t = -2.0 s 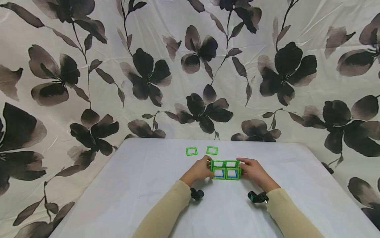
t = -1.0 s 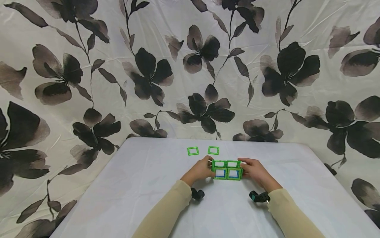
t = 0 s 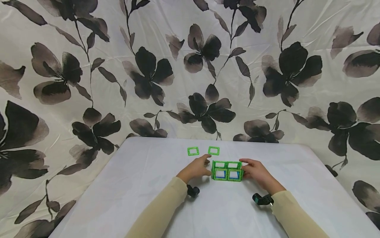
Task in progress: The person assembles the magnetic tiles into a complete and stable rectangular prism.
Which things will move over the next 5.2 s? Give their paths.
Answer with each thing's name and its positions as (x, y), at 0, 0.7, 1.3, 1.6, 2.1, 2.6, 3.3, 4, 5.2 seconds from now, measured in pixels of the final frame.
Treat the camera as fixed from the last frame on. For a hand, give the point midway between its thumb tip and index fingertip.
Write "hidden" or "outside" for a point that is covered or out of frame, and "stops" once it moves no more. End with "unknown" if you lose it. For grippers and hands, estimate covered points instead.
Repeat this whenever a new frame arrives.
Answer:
green square magnetic tile: (194, 151) (194, 151) (194, 151) (194, 151) (194, 152) (195, 153) (198, 153) (205, 154) (216, 159)
left hand: (206, 163) (197, 157) (192, 151) (190, 150) (189, 150) (190, 153) (194, 155) (200, 154) (212, 159)

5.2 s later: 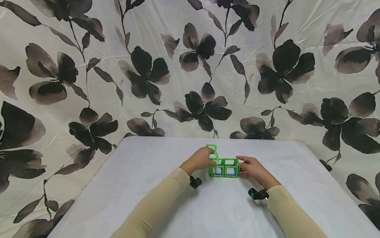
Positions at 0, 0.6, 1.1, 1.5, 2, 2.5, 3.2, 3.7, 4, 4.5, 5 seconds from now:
green square magnetic tile: (213, 156) (219, 159) (222, 161) (226, 162) (228, 162) (230, 162) stops
left hand: (209, 156) (215, 160) (219, 160) (222, 161) (224, 161) (226, 162) (228, 162) (229, 162) (229, 162) (229, 162) (220, 154)

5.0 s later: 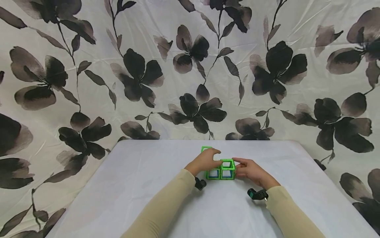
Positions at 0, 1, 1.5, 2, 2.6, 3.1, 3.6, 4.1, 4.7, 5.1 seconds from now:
green square magnetic tile: (207, 149) (207, 149) (207, 150) (207, 150) (205, 151) (203, 150) (200, 151) (202, 152) (206, 156) (208, 159)
left hand: (216, 156) (200, 149) (203, 148) (201, 149) (199, 151) (198, 150) (195, 153) (197, 153) (201, 156) (204, 159)

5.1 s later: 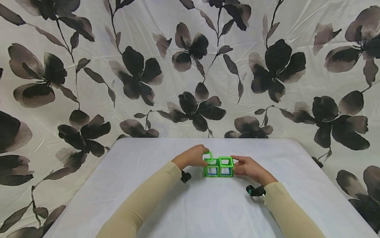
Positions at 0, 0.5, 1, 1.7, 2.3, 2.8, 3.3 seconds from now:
left hand: (203, 157) (205, 160) (208, 161) stops

